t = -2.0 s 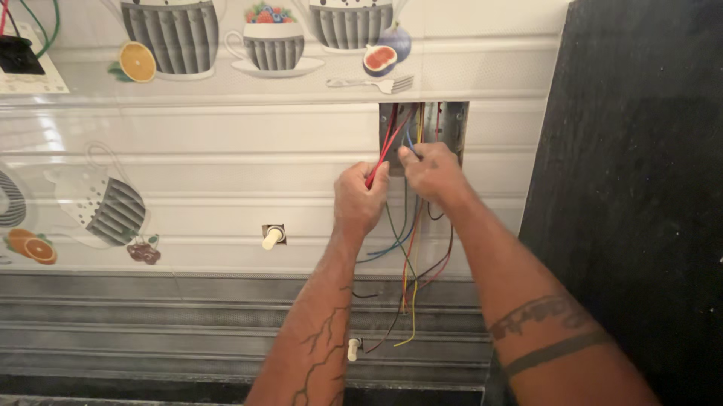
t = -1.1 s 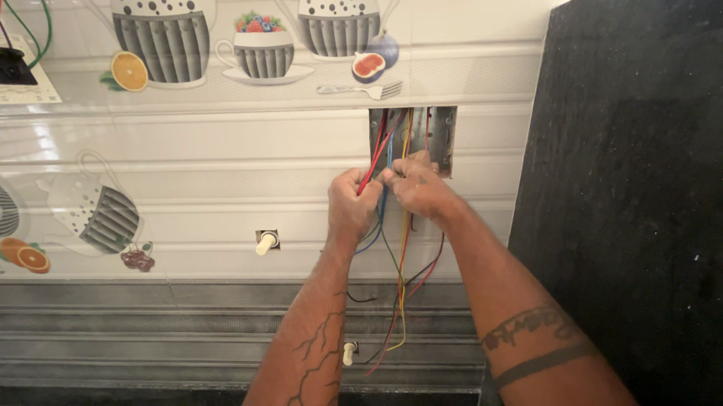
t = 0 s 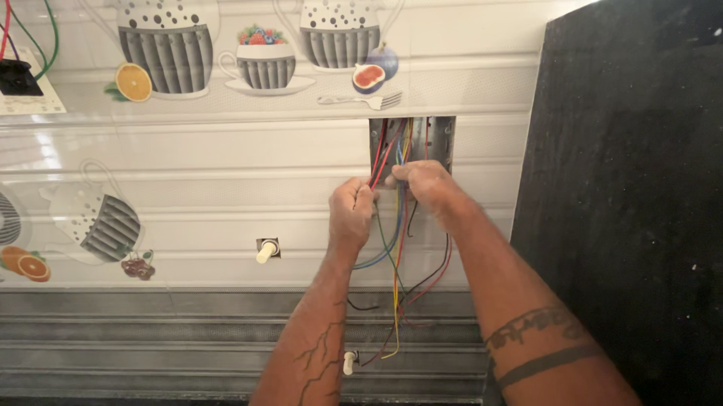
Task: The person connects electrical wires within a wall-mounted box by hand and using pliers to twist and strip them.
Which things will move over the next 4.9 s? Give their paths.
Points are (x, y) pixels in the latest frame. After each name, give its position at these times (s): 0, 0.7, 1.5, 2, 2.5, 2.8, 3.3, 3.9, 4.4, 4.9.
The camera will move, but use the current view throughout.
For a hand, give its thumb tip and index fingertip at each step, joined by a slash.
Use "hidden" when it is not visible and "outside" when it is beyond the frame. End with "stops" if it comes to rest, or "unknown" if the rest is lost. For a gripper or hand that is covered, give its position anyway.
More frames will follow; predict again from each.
left hand: (365, 186)/(377, 195) (370, 189)/(377, 196) (365, 197)/(378, 207) (359, 201)/(377, 202) (383, 190)/(384, 200) (392, 182)/(390, 191) (397, 168)/(375, 171) (390, 184)/(373, 176) stops
right hand: (396, 169)/(390, 184) (375, 172)/(378, 180) (405, 163)/(400, 176) (398, 169)/(396, 184) (398, 171)/(387, 183) (397, 168)/(390, 181) (399, 175)/(389, 168) (414, 173)/(418, 172) (410, 168)/(413, 182) (414, 181)/(412, 183)

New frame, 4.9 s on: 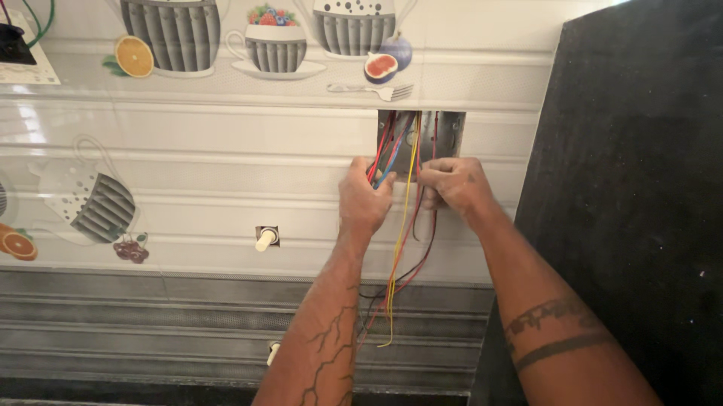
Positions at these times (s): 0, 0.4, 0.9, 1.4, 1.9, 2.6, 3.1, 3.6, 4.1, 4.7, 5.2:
bundle of multicolored electrical wires: (407, 209) (407, 209) (407, 209) (406, 207) (407, 207) (414, 208) (429, 202) stops
left hand: (393, 174)/(376, 170) (393, 174)/(375, 171) (395, 175)/(377, 172) (393, 174)/(375, 173) (396, 176)/(378, 173) (392, 177)/(375, 177) (386, 166)/(384, 178) stops
right hand: (420, 173)/(418, 175) (422, 179)/(421, 168) (413, 172)/(415, 176) (432, 168)/(425, 177) (413, 174)/(417, 185) (423, 174)/(421, 188) (444, 172)/(445, 195) (439, 173)/(439, 196) (434, 177)/(433, 199) (439, 176)/(438, 198) (440, 174)/(440, 200)

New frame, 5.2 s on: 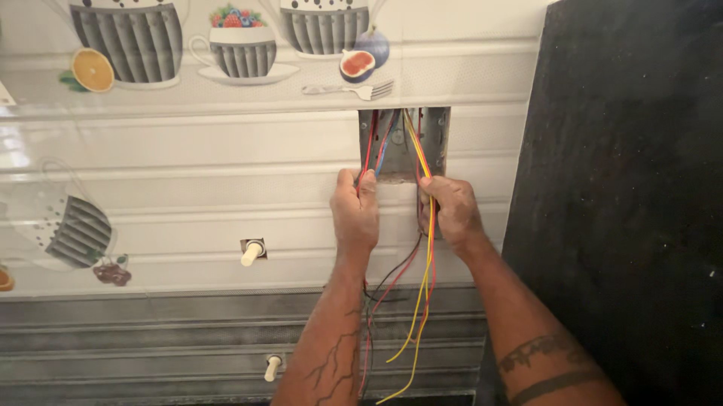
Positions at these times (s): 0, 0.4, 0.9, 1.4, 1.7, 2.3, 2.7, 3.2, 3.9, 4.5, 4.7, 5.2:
bundle of multicolored electrical wires: (413, 210) (414, 211) (416, 211) (399, 224) (392, 229) (399, 213) (387, 223) (398, 221) stops
left hand: (369, 173)/(367, 186) (372, 174)/(369, 183) (375, 172)/(373, 182) (376, 175)/(375, 184) (369, 177)/(375, 197) (373, 174)/(380, 195) (363, 182)/(371, 202) (375, 173)/(382, 190) (374, 178)/(382, 195) (374, 187)/(380, 202) stops
right hand: (427, 179)/(429, 206) (426, 179)/(426, 206) (426, 181)/(424, 203) (389, 161)/(389, 158) (370, 171)/(385, 175) (382, 177)/(387, 178) (373, 186)/(377, 187) (384, 184)/(389, 181) (386, 186)/(389, 184) (387, 192)/(390, 189) (388, 192)/(392, 190) (386, 191)/(389, 185)

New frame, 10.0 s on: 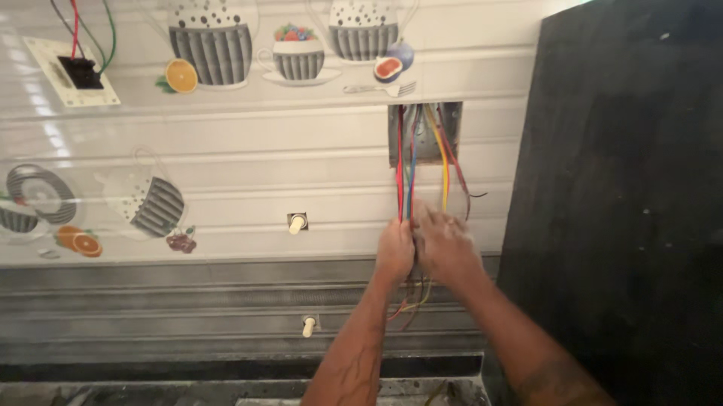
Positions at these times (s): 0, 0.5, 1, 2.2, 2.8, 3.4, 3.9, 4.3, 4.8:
bundle of multicolored electrical wires: (418, 203) (419, 208) (418, 208) (424, 190) (424, 190) (424, 188) (424, 201) (418, 134) (423, 178)
left hand: (405, 222)/(409, 228) (411, 240)/(424, 250) (391, 222)/(379, 216) (396, 155)/(397, 153) (408, 161)/(404, 175) (430, 293)/(418, 291) (409, 193)/(416, 200) (409, 119)/(403, 117) (422, 165)/(418, 164)
right hand: (414, 233)/(418, 199) (409, 218)/(409, 225) (419, 212)/(429, 208) (436, 130)/(437, 130) (432, 143)/(419, 159) (422, 187)/(410, 197) (424, 226)/(420, 236) (449, 144)/(448, 167) (434, 361)/(443, 359)

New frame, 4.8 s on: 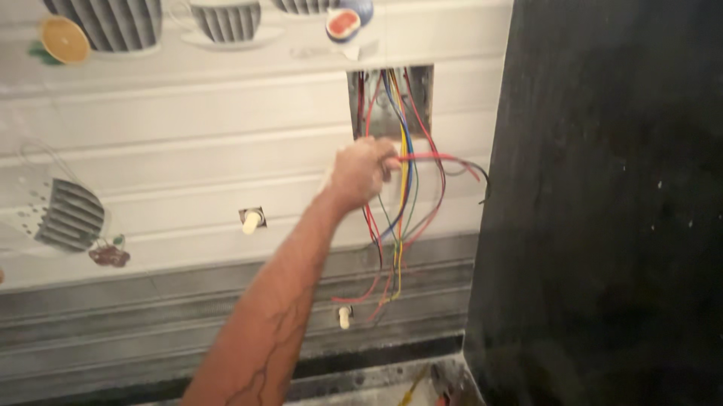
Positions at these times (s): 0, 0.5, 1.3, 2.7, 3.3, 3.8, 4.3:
bundle of multicolored electrical wires: (399, 178) (405, 196) (405, 201) (409, 195) stops
red-handled pliers: (441, 392) (442, 334) (443, 250) (457, 233) (458, 231) (461, 230) (450, 230)
left hand: (397, 164)/(393, 163) (409, 157)/(419, 157) (416, 173)/(413, 177) (423, 184)/(417, 185) stops
right hand: (424, 371)/(433, 367) (419, 354)/(419, 346) (409, 258)/(405, 260) (419, 243)/(415, 257) (412, 240)/(417, 260) (413, 238)/(419, 259) (406, 242)/(415, 259)

